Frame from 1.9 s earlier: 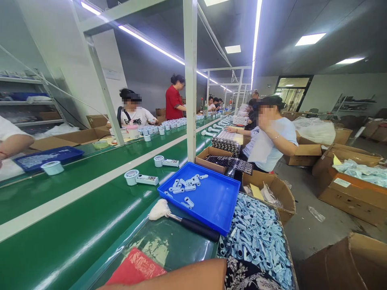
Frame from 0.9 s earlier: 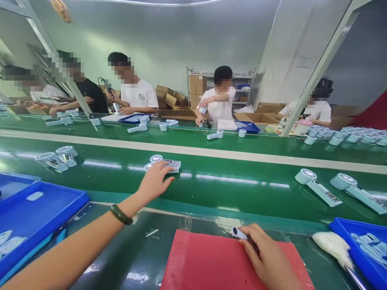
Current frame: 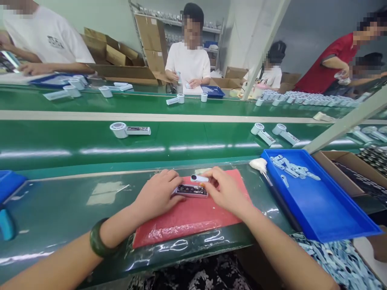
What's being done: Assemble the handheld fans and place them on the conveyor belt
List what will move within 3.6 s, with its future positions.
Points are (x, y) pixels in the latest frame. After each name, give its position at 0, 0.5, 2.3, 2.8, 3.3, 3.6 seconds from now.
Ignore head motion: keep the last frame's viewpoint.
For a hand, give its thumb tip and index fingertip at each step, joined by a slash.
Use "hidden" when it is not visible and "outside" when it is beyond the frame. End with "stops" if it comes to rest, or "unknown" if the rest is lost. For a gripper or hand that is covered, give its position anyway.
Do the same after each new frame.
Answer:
light blue handheld fan: (183, 190) (183, 190) (209, 129) stops
light blue handheld fan: (129, 130) (129, 130) hidden hidden (192, 190) (193, 193)
small light blue cover with dark button: (200, 179) (189, 189) (211, 132) stops
small light blue cover with dark button: hidden hidden hidden hidden (241, 173) (207, 186)
right hand: (204, 181)/(201, 178) (190, 189)/(189, 191) (278, 175)/(279, 173) (285, 181)/(283, 179) (255, 175)/(248, 170) (217, 185)/(214, 187)

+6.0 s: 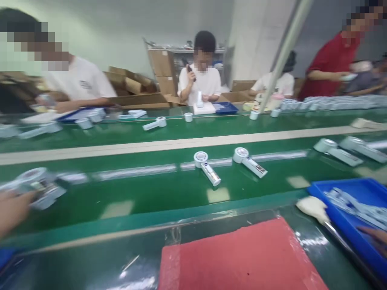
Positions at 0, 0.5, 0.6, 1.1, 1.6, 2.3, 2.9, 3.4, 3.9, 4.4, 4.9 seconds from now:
light blue handheld fan: hidden hidden hidden (258, 288) outside outside outside outside outside outside outside
small light blue cover with dark button: hidden (294, 254) (296, 263) (310, 279) (283, 286) outside outside outside outside (271, 275) (243, 270)

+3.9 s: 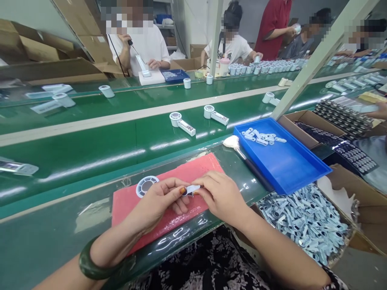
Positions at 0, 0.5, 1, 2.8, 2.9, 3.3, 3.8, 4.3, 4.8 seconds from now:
light blue handheld fan: (162, 189) (162, 189) (160, 193) (161, 121) stops
light blue handheld fan: (12, 167) (12, 167) (12, 167) hidden hidden hidden (162, 185) (162, 195) (169, 197)
small light blue cover with dark button: (192, 189) (187, 184) (171, 189) (166, 124) stops
small light blue cover with dark button: hidden hidden hidden hidden hidden hidden (209, 183) (179, 189) (179, 193)
left hand: (189, 188)/(189, 191) (158, 191)/(161, 178) (165, 190)/(171, 188) unknown
right hand: (196, 187)/(192, 187) (191, 188)/(190, 186) (172, 190)/(175, 190) (249, 138)/(250, 136) (248, 138)/(250, 136) (250, 137)/(249, 134) (208, 186)/(204, 184) (180, 195)/(177, 192) (175, 194)/(176, 193)

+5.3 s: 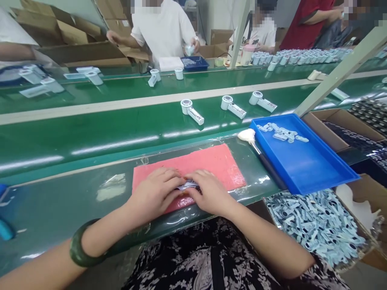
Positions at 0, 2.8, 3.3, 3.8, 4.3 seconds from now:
light blue handheld fan: (180, 185) (191, 119) stops
light blue handheld fan: hidden outside outside (70, 138) (107, 148)
small light blue cover with dark button: (187, 184) (194, 121) stops
left hand: (182, 189)/(188, 184) outside outside (93, 147)/(108, 132) (107, 152)/(115, 144)

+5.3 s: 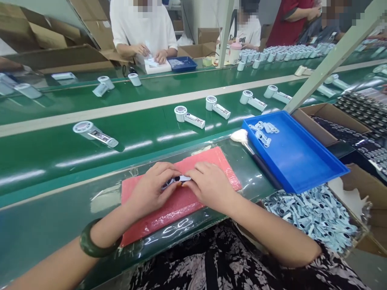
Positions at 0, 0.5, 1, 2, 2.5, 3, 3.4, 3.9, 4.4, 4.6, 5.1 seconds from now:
light blue handheld fan: (174, 180) (182, 191) (183, 190) (171, 142) (164, 116) stops
light blue handheld fan: (95, 134) (95, 134) (95, 134) hidden hidden hidden (176, 180) (173, 183) (177, 188) (178, 196) (173, 191)
small light blue cover with dark button: (183, 178) (189, 189) (189, 187) (175, 145) (167, 118) stops
small light blue cover with dark button: hidden hidden hidden hidden (268, 141) (214, 163) (215, 171) (178, 185) (179, 188) (183, 194) (182, 195)
left hand: (178, 182)/(182, 178) (184, 194)/(185, 188) (182, 193)/(185, 189) unknown
right hand: (186, 181)/(188, 179) (188, 191)/(182, 181) (191, 191)/(183, 182) (268, 138)/(265, 135) (265, 144)/(266, 138) (216, 166)/(214, 164) (218, 178)/(216, 169) (186, 187)/(186, 187) (183, 187)/(184, 186) (182, 198)/(179, 187) (184, 200)/(179, 186)

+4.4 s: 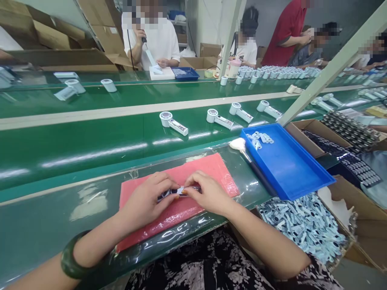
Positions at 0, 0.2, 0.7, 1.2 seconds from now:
light blue handheld fan: (173, 193) (178, 201) stops
small light blue cover with dark button: (181, 191) (184, 198) stops
left hand: (176, 193)/(179, 192) (179, 202)/(183, 194) (180, 205)/(184, 197) (182, 204)/(185, 195)
right hand: (185, 191)/(185, 189) (183, 202)/(180, 190) stops

